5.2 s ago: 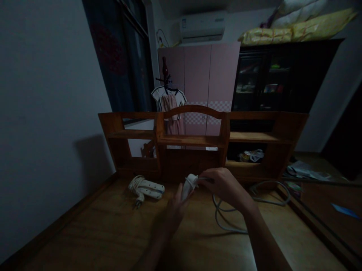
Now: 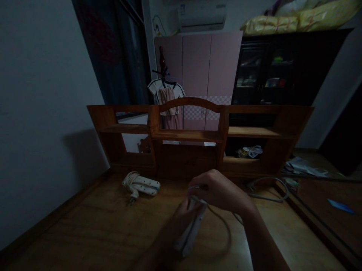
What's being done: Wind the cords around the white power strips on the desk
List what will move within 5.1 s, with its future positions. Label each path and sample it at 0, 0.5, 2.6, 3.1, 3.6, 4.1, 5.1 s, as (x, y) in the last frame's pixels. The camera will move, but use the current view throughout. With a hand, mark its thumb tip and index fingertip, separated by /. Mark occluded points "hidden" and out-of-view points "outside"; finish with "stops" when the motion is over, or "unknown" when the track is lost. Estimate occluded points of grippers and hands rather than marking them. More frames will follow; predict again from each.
white power strip with grey cord: (192, 224) (199, 218) (190, 231) (200, 229) (187, 208) (178, 199) (180, 200)
right hand: (193, 191)/(191, 197) (199, 187)/(199, 191) (192, 205)/(192, 207) (197, 195)/(198, 194) (195, 184)/(197, 191) (204, 181)/(203, 184) (184, 184)/(191, 181)

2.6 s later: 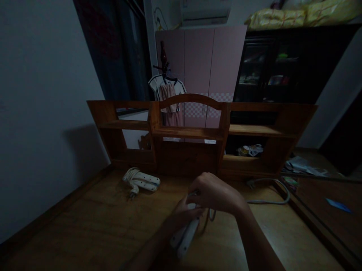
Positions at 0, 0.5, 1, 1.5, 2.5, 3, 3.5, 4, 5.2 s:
white power strip with grey cord: (189, 226) (199, 224) (186, 204) (177, 195) (180, 196) (182, 190) (182, 190) (184, 188) (173, 184)
right hand: (192, 201)/(192, 202) (197, 191)/(197, 191) (194, 181)/(197, 188) (204, 178)/(203, 181) (184, 181)/(191, 178) (187, 172)/(191, 169) (190, 170)/(193, 171) (190, 169)/(194, 171) (200, 171)/(201, 174)

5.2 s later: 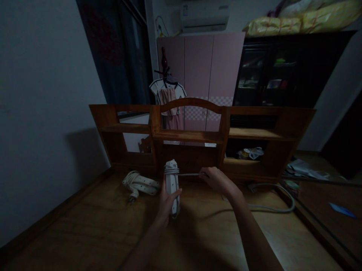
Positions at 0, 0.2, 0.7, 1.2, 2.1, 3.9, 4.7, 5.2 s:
white power strip with grey cord: (173, 189) (174, 188) (191, 194) (209, 214) (187, 198) (197, 220) (204, 222) (189, 197)
left hand: (181, 188)/(170, 175) (182, 189)/(170, 174) (186, 205)/(190, 184) (196, 217)/(204, 201) (195, 201)/(185, 188) (201, 233)/(205, 213) (208, 234)/(211, 215) (196, 201)/(197, 196)
right hand: (200, 175)/(201, 178) (200, 177)/(201, 179) (201, 184)/(199, 188) (212, 202)/(205, 199) (198, 181)/(198, 186) (200, 193)/(198, 196) (204, 186)/(202, 187) (197, 184)/(200, 189)

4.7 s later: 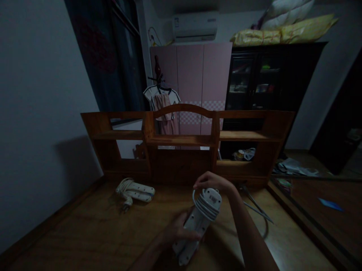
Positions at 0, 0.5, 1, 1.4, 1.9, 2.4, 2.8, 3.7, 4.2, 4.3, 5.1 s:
white power strip with grey cord: (197, 224) (183, 201) (174, 194) (174, 194) (178, 196) (185, 206) (198, 231) (188, 204) (173, 194) stops
left hand: (201, 236)/(204, 217) (189, 204)/(191, 199) (179, 194)/(176, 186) (180, 194)/(174, 184) (184, 198)/(180, 188) (192, 217)/(193, 197) (195, 257)/(203, 226) (194, 210)/(191, 195) (178, 194)/(180, 192) (178, 194)/(179, 192) (181, 195)/(178, 189)
right hand: (197, 189)/(196, 190) (191, 187)/(194, 192) (196, 183)/(197, 188) (193, 184)/(192, 185) (190, 187)/(191, 191) (191, 202)/(190, 200) (198, 218)/(193, 212) (193, 189)/(191, 190) (198, 184)/(196, 185) (198, 183)/(196, 183) (198, 186)/(199, 188)

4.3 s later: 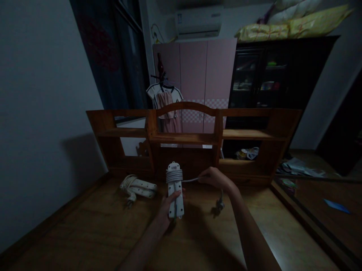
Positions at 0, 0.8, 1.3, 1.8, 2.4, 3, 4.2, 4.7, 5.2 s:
white power strip with grey cord: (175, 191) (178, 192) (176, 191) (195, 216) (207, 224) (183, 197) (179, 196) (178, 196) (193, 208)
left hand: (180, 191)/(182, 189) (183, 192)/(180, 186) (182, 192)/(178, 188) (202, 224)/(202, 210) (203, 243)/(206, 225) (189, 198)/(186, 194) (184, 193)/(185, 196) unknown
right hand: (201, 181)/(199, 181) (200, 183)/(201, 185) (207, 182)/(210, 185) (195, 202)/(195, 203) (207, 201)/(204, 198) (194, 190)/(198, 195) (185, 194)/(175, 182) (181, 188)/(175, 185) (197, 201)/(201, 171)

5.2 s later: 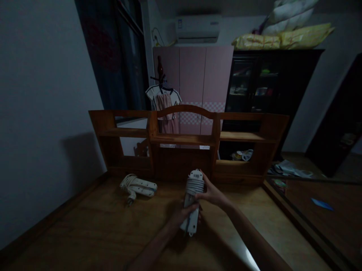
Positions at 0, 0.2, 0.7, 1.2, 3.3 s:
white power strip with grey cord: (192, 203) (210, 203) (233, 198) (232, 199) (233, 201)
right hand: (197, 196)/(199, 169) (214, 193)/(209, 181) (238, 188)/(232, 184) (234, 188)/(228, 185) unknown

